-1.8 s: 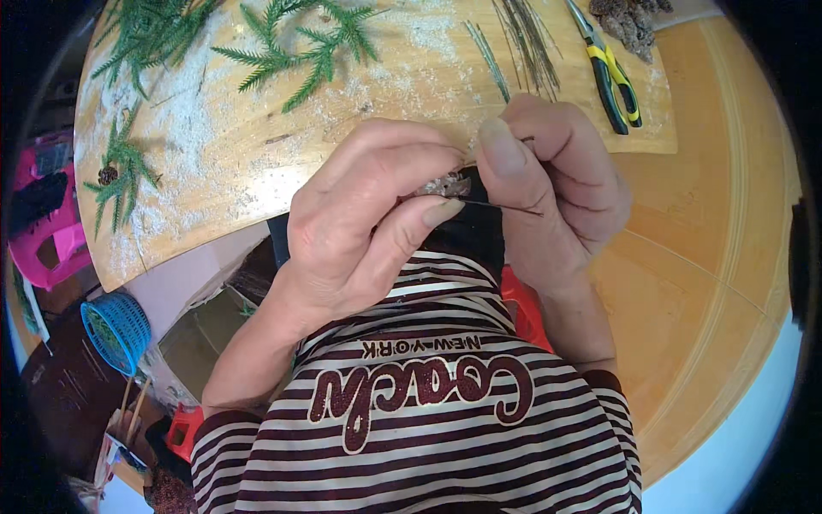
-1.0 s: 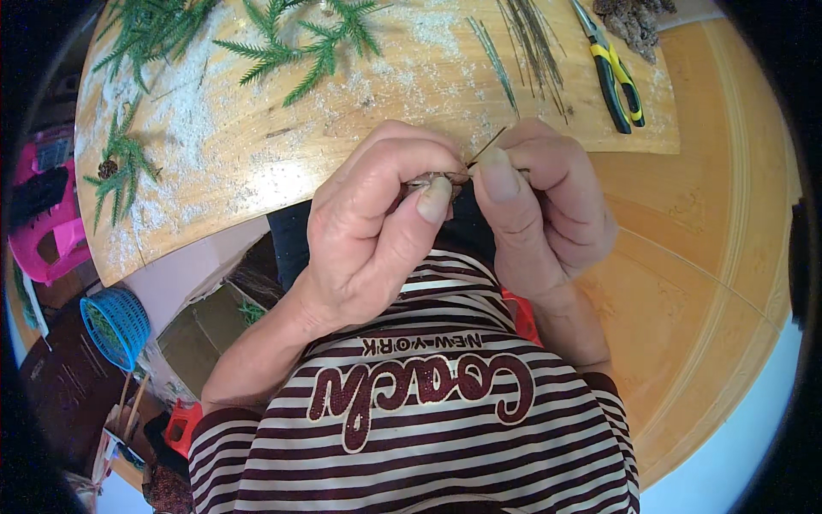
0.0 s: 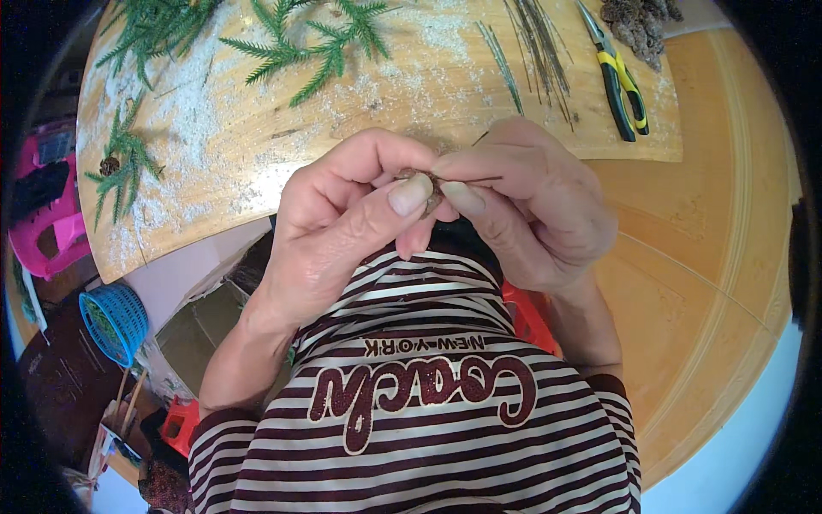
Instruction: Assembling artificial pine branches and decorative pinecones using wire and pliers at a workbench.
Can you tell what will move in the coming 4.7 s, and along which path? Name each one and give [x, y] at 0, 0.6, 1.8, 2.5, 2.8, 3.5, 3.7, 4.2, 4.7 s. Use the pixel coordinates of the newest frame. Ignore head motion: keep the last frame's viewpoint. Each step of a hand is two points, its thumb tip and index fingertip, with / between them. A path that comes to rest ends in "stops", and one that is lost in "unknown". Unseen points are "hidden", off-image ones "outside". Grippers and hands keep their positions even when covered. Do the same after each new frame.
small brown pinecone: [421, 188] [418, 201] [428, 217] [409, 232] [410, 231] [428, 226] [431, 235] [442, 217] [440, 234]
thin brown wire: [460, 180] [443, 201] [466, 221] [436, 234] [435, 236] [463, 225] [456, 233] [474, 211] [474, 236]
left hand: [408, 180]/[446, 164] [415, 209]/[445, 172] [435, 232]/[455, 155] [408, 248]/[430, 222] [412, 255]/[427, 232] [432, 241]/[439, 200] [428, 205]/[448, 202] [443, 240]/[438, 202] [440, 206]/[449, 230]
right hand: [447, 190]/[450, 159] [448, 198]/[446, 184] [454, 230]/[466, 212] [449, 243]/[454, 225] [448, 248]/[465, 232] [459, 238]/[465, 219] [455, 241]/[462, 225] [469, 225]/[477, 206] [478, 241]/[488, 228]

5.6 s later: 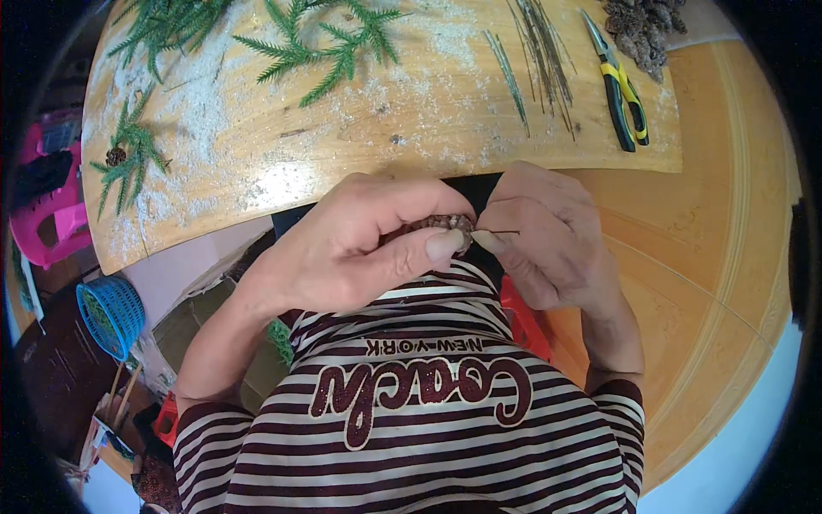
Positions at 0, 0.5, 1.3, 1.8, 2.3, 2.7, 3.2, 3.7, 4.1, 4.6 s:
small brown pinecone: [443, 227] [450, 213] [450, 209] [453, 210] [455, 209] [432, 193] [424, 169] [444, 166] [451, 168] [454, 171]
thin brown wire: [488, 231] [486, 210] [482, 204] [470, 199] [481, 202] [474, 181] [462, 150] [482, 145] [484, 147] [481, 153]
left hand: [460, 242]/[464, 223] [448, 231]/[458, 196] [453, 229]/[466, 190] [459, 228]/[468, 190] [458, 228]/[468, 193] [444, 209]/[447, 178] [435, 187]/[445, 141] [458, 187]/[462, 137] [463, 188]/[465, 137] [464, 191]/[468, 150]
right hand: [481, 242]/[492, 232] [477, 223]/[491, 219] [477, 214]/[489, 193] [481, 204]/[489, 193] [490, 196]/[497, 192] [508, 180]/[510, 182] [503, 201]/[495, 174] [480, 219]/[473, 165] [482, 192]/[477, 162] [476, 197]/[475, 166]

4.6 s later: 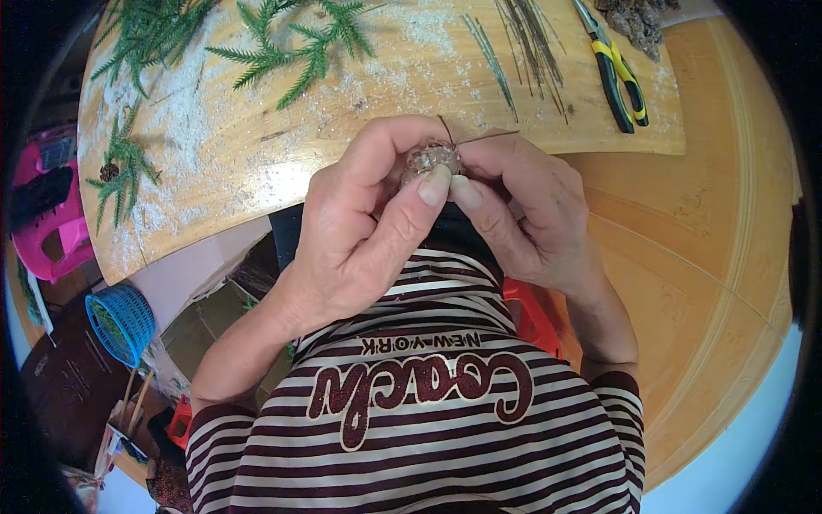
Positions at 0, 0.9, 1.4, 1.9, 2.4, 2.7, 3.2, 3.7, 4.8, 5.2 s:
small brown pinecone: [432, 162] [437, 161] [453, 158] [444, 148] [434, 142] [438, 143] [440, 157] [443, 190] [419, 201] [410, 161]
thin brown wire: [460, 141] [460, 121] [481, 115] [455, 106] [449, 96] [459, 97] [467, 125] [468, 184] [465, 182] [438, 123]
left hand: [442, 182]/[446, 139] [457, 184]/[454, 126] [464, 182]/[471, 123] [449, 176]/[460, 116] [439, 162]/[452, 112] [434, 168]/[452, 112] [441, 189]/[461, 141] [427, 212]/[459, 187] [416, 213]/[436, 187] [405, 182]/[413, 123]
right hand: [458, 188]/[453, 155] [459, 203]/[450, 154] [463, 194]/[464, 145] [466, 183]/[459, 136] [475, 160]/[457, 136] [473, 163]/[466, 139] [461, 166]/[464, 137] [464, 199]/[463, 149] [467, 206]/[485, 171] [419, 195]/[416, 146]

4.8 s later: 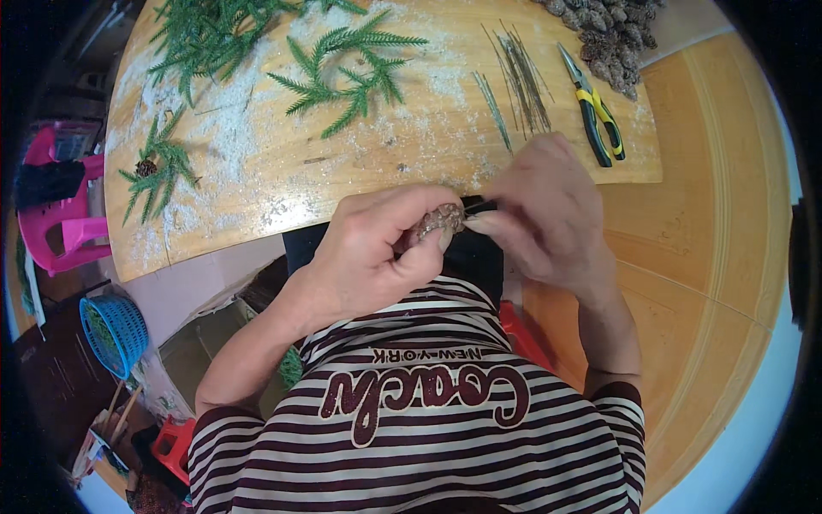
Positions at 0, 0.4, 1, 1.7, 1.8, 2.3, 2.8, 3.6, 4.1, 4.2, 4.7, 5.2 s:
small brown pinecone: [438, 222] [435, 188] [438, 179] [465, 164] [462, 167] [454, 189] [450, 197] [475, 171] [476, 161] [478, 157] [459, 121] [471, 119]
thin brown wire: [475, 207] [458, 161] [459, 158] [465, 146] [463, 150] [456, 165] [455, 172] [469, 151] [475, 142] [481, 136] [466, 92] [479, 88]
green pine sprig ring: [345, 68] [345, 68] [345, 68] [345, 68] [345, 68] [345, 68] [345, 68] [347, 55] [302, 72] [303, 82] [344, 125] [346, 111]
left hand: [435, 232]/[452, 211] [432, 204]/[438, 160] [432, 197]/[437, 148] [438, 163]/[447, 146] [434, 160]/[447, 150] [435, 148]/[447, 157] [431, 154]/[441, 172] [360, 85]/[348, 67] [231, 73]/[281, 62] [220, 91]/[281, 71] [230, 135]/[297, 112] [256, 99]/[327, 82]
right hand: [477, 225]/[492, 197] [440, 216]/[438, 178] [431, 200]/[428, 166] [457, 187]/[447, 153] [454, 192]/[445, 161] [447, 212]/[438, 184] [446, 219]/[435, 192] [467, 190]/[461, 170] [473, 182]/[455, 157] [473, 176]/[451, 150] [460, 139]/[428, 119] [478, 132]/[447, 115]

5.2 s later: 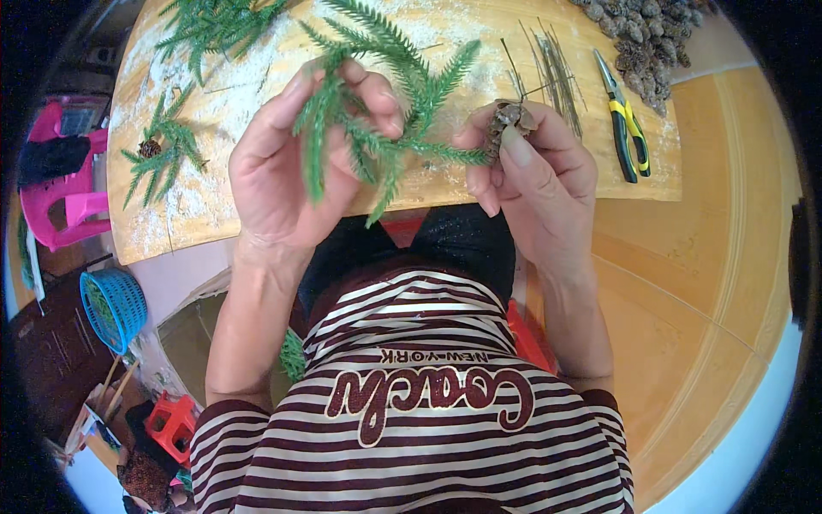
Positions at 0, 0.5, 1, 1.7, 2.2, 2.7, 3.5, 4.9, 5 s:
small brown pinecone: [510, 125] [518, 135] [498, 144] [523, 113] [518, 111] [534, 94] [552, 116] [546, 132] [541, 144]
thin brown wire: [521, 93] [529, 106] [506, 119] [537, 84] [529, 72] [541, 65] [576, 90] [565, 110] [563, 128]
green pine sprig ring: [375, 103] [410, 82] [422, 90] [453, 116] [458, 133] [453, 113] [459, 95] [482, 120] [482, 114]
left hand: [274, 82]/[357, 69] [393, 121]/[387, 50] [423, 142]/[418, 73] [371, 113]/[366, 58] [408, 173]/[422, 130] [376, 120]/[372, 72] [380, 97]/[381, 84] [290, 92]/[315, 54] [326, 110]/[348, 73]
right hand: [516, 140]/[483, 116] [522, 153]/[490, 127] [502, 163]/[478, 115] [529, 118]/[496, 104] [532, 109]/[490, 98] [561, 107]/[513, 89] [556, 130]/[533, 94] [542, 152]/[529, 117] [528, 164]/[524, 123]

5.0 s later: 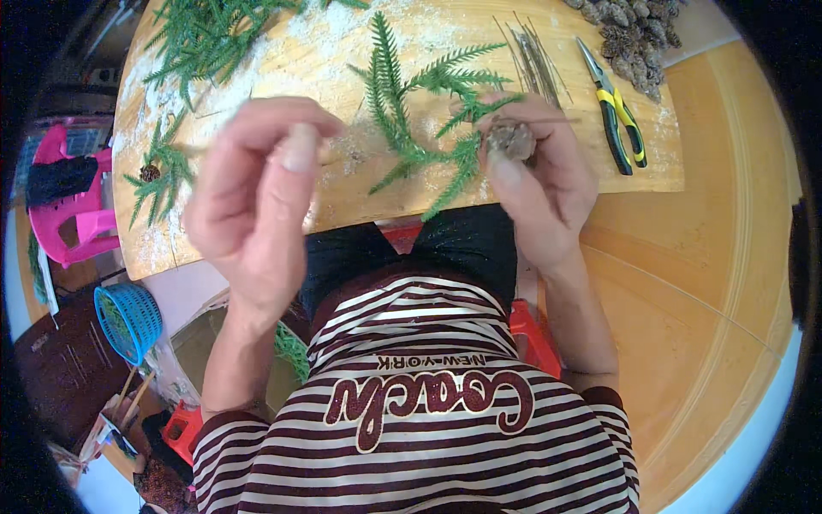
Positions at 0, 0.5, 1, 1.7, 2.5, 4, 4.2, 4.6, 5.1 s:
small brown pinecone: [511, 141] [458, 185] [483, 171] [421, 142] [419, 158] [429, 185] [430, 184] [435, 180] [423, 183]
thin brown wire: [533, 121] [466, 168] [524, 161] [401, 120] [383, 120] hidden hidden hidden hidden
green pine sprig ring: [430, 118] [412, 103] [379, 96] [358, 107] [392, 127] [400, 152] [399, 151] [402, 152] [409, 145]
left hand: [278, 135]/[304, 95] [396, 159]/[405, 116] [354, 148]/[353, 105] [309, 154]/[330, 110] [361, 143]/[372, 127] [396, 166]/[393, 151] [407, 169]/[397, 152] [397, 160]/[389, 142] [398, 164]/[388, 152]
right hand: [497, 163]/[492, 121] [447, 202]/[448, 156] [464, 209]/[443, 144] [417, 158]/[414, 123] [420, 176]/[420, 111] [432, 201]/[416, 132] [432, 197]/[417, 131] [437, 194]/[424, 129] [464, 197]/[461, 119]

